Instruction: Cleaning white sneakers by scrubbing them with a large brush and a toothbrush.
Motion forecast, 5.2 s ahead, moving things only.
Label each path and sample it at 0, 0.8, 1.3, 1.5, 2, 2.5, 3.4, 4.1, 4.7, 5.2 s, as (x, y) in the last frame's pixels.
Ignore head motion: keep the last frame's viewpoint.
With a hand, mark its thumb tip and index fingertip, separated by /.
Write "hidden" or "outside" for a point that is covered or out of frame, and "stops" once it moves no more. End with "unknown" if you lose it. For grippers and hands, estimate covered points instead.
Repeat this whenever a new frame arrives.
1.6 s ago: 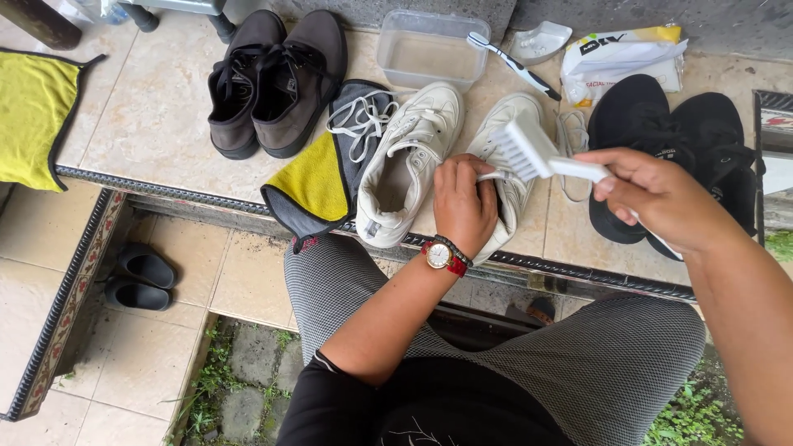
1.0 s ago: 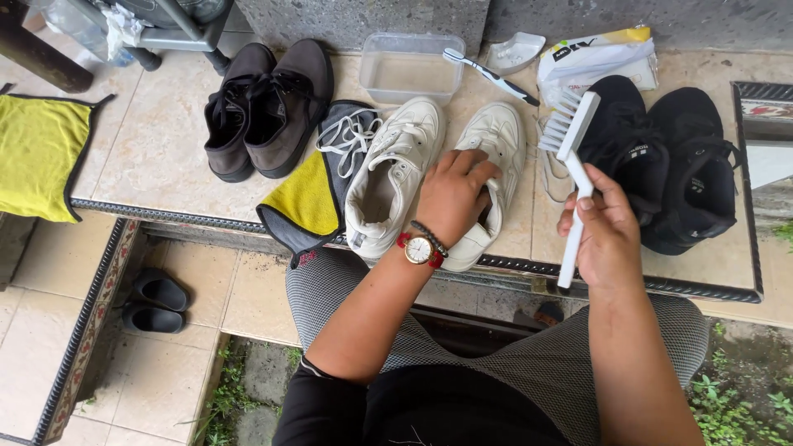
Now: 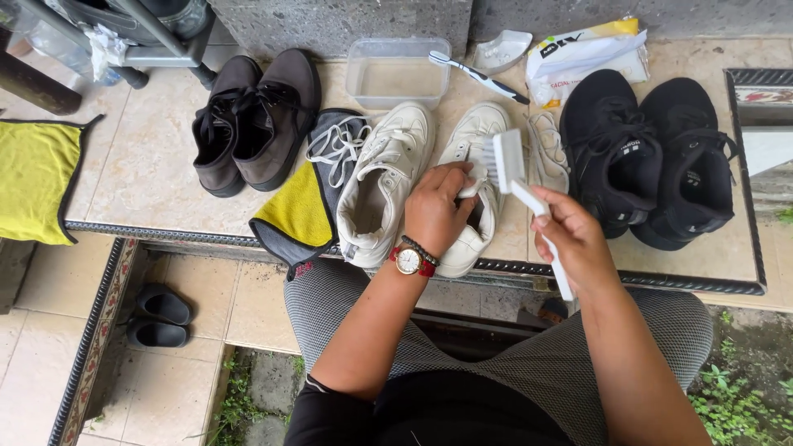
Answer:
large white scrub brush: (527, 197) (530, 248) (531, 234) (547, 162) (448, 66) (448, 71) (443, 70) (459, 69) stops
blue and white toothbrush: (478, 77) (478, 77) (478, 77) (478, 77) (478, 77) (478, 77) (484, 50) (542, 34) (545, 194) (526, 181)
white sneaker: (472, 183) (472, 177) (474, 176) (473, 174) (466, 176) (462, 176) (463, 175) (466, 176) (488, 188) (501, 168)
left hand: (476, 196)/(466, 188) (489, 254)/(452, 226) (479, 234)/(456, 237) (481, 231)/(462, 234) (478, 233)/(460, 237) (474, 233)/(455, 237) (475, 233)/(456, 237) (475, 238)/(456, 237) (457, 218)/(431, 223) (505, 215)/(477, 186)
right hand: (541, 221)/(537, 189) (553, 276)/(538, 243) (552, 260)/(542, 225) (567, 192)/(567, 161) (469, 68)/(468, 50) (468, 76)/(465, 64) (458, 81)/(471, 65) (529, 39)/(535, 11) (545, 197)/(549, 175) (530, 190)/(535, 167)

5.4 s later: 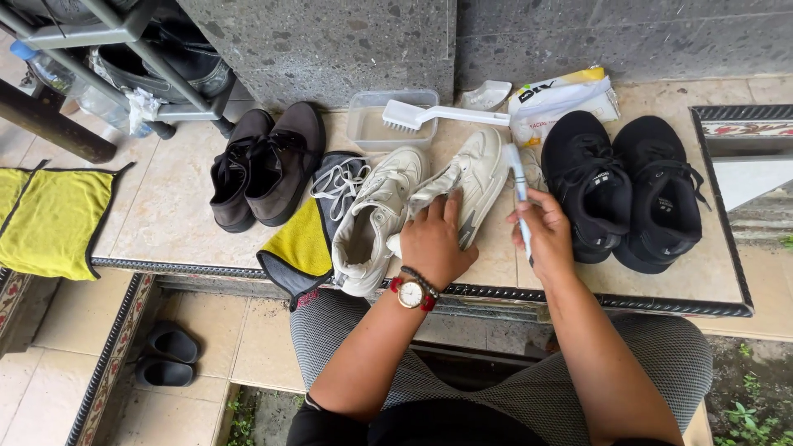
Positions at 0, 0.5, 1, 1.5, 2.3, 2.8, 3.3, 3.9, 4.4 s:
blue and white toothbrush: (522, 202) (523, 190) (527, 178) (540, 181) (534, 170) (530, 165) (532, 166) (525, 166) (518, 186)
white sneaker: (463, 193) (458, 192) (457, 191) (453, 194) (451, 193) (452, 192) (454, 191) (457, 186) (448, 185)
left hand: (471, 250)/(455, 192) (461, 246)/(453, 186) (461, 245)/(454, 186) (466, 245)/(454, 184) (458, 246)/(451, 188) (457, 243)/(449, 186) (459, 245)/(450, 187) (458, 242)/(448, 186) (459, 238)/(442, 182)
right hand: (523, 203)/(523, 188) (527, 207)/(528, 186) (529, 201)/(530, 174) (544, 201)/(538, 175) (538, 189)/(531, 165) (529, 185)/(525, 160) (532, 187)/(528, 160) (530, 177)/(530, 153) (524, 218)/(533, 190)

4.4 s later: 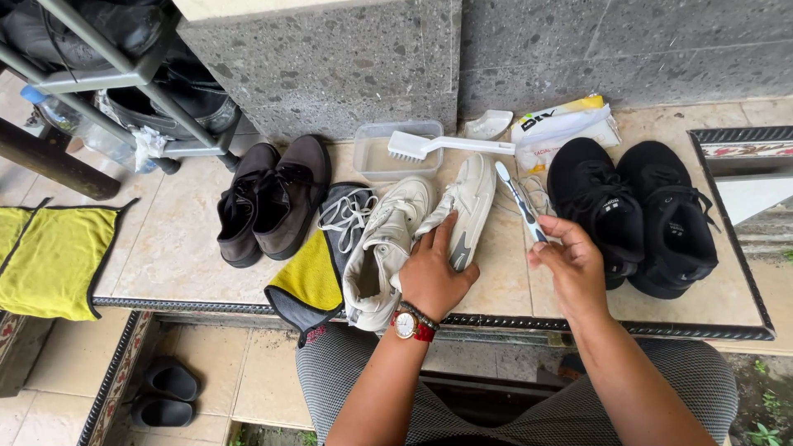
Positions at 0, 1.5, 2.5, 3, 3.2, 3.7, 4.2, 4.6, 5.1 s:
blue and white toothbrush: (527, 213) (534, 191) (521, 172) (523, 177) (535, 200) (524, 202) (519, 209) (527, 204) (526, 194)
right hand: (537, 246)/(544, 218) (550, 192)/(555, 190) (534, 174)/(538, 171) (536, 181)/(541, 177) (552, 204)/(557, 201) (544, 218)/(544, 209) (535, 224)/(536, 210) (542, 216)/(544, 204) (540, 202)/(541, 191)

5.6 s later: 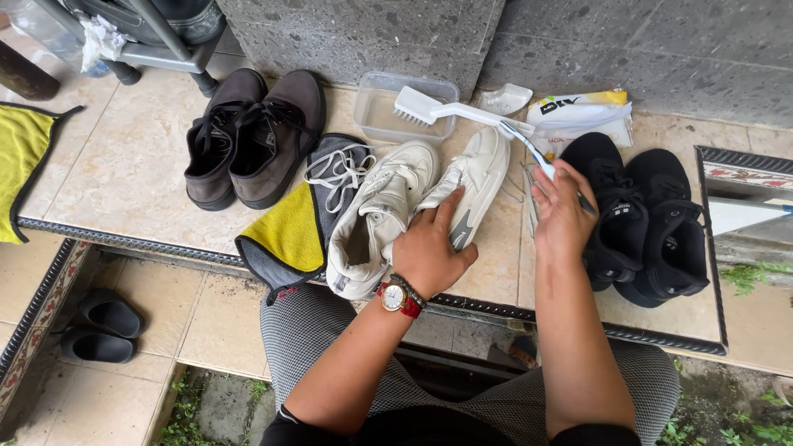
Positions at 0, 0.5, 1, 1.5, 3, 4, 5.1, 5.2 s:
blue and white toothbrush: (545, 166) (541, 162) (535, 182) (538, 185) (526, 202) (540, 164) (540, 135) (532, 135)
left hand: (471, 249)/(458, 189) (472, 248)/(457, 189) (473, 248)/(458, 188) (474, 248)/(457, 187) (468, 259)/(478, 214) (476, 260)/(486, 221) (501, 261)/(484, 218) (501, 254)/(485, 218)
right hand: (560, 172)/(560, 161) (557, 170)/(557, 158) (550, 199)/(551, 184) (552, 203)/(554, 189) (547, 217)/(546, 204) (558, 161)/(556, 155) (553, 131)/(550, 124) (541, 131)/(539, 126)

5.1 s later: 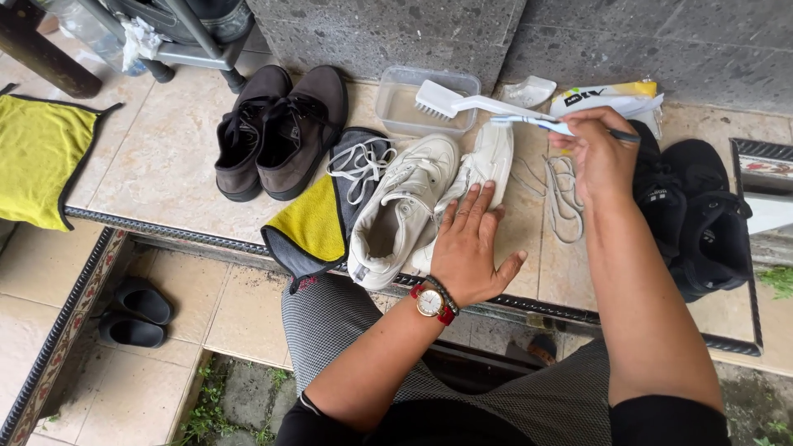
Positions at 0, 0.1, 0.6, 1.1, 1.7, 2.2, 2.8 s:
left hand: (519, 254)/(502, 211) (519, 247)/(503, 211) (502, 252)/(501, 213) stops

